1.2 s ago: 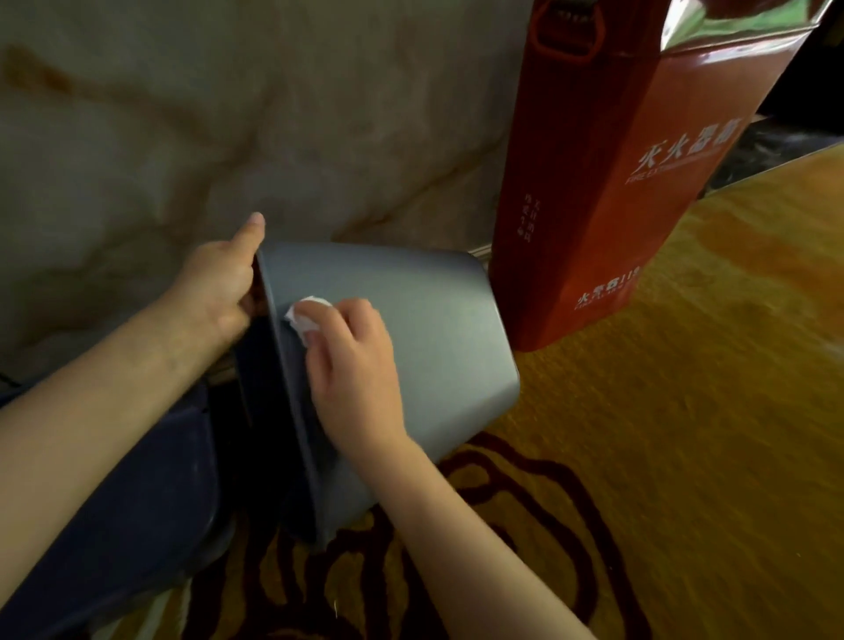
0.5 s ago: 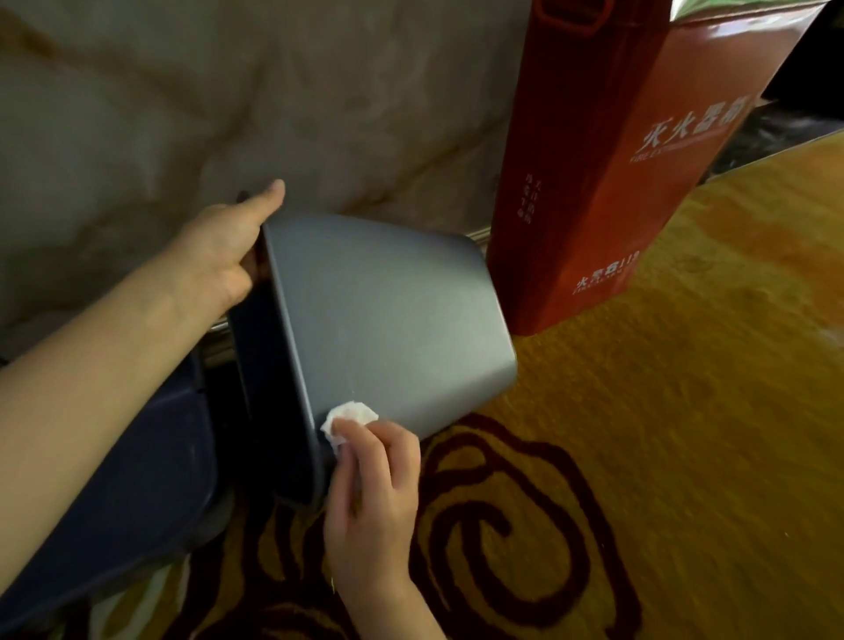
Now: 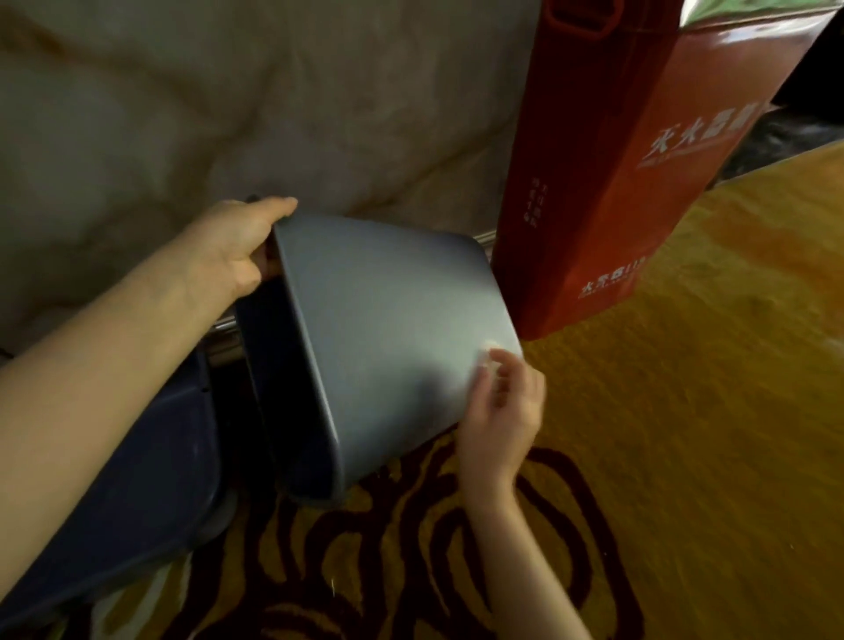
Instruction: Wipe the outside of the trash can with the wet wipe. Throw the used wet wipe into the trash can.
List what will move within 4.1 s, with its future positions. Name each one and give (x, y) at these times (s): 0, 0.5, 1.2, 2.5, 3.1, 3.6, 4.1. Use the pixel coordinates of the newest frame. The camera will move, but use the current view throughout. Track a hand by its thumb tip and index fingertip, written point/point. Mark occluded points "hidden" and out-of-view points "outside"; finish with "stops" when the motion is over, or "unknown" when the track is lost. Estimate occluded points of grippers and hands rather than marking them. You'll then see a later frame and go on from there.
gray plastic trash can: (372, 340) (371, 338) (363, 344) (366, 306) (285, 295) (272, 245) (257, 204)
crumpled white wet wipe: (491, 356) (441, 304) (405, 294) (508, 340) (382, 175) (315, 299) (224, 249)
left hand: (300, 199)/(296, 203) (332, 271)/(336, 223) (352, 289)/(352, 251) (338, 296)/(364, 259) (302, 367)/(351, 340) (318, 354)/(336, 320) (65, 248)/(49, 245)
right hand: (489, 364)/(491, 351) (451, 309)/(443, 302) (421, 294)/(411, 289) (512, 330)/(513, 325) (394, 184)/(388, 150) (322, 290)/(308, 293) (215, 220)/(257, 195)

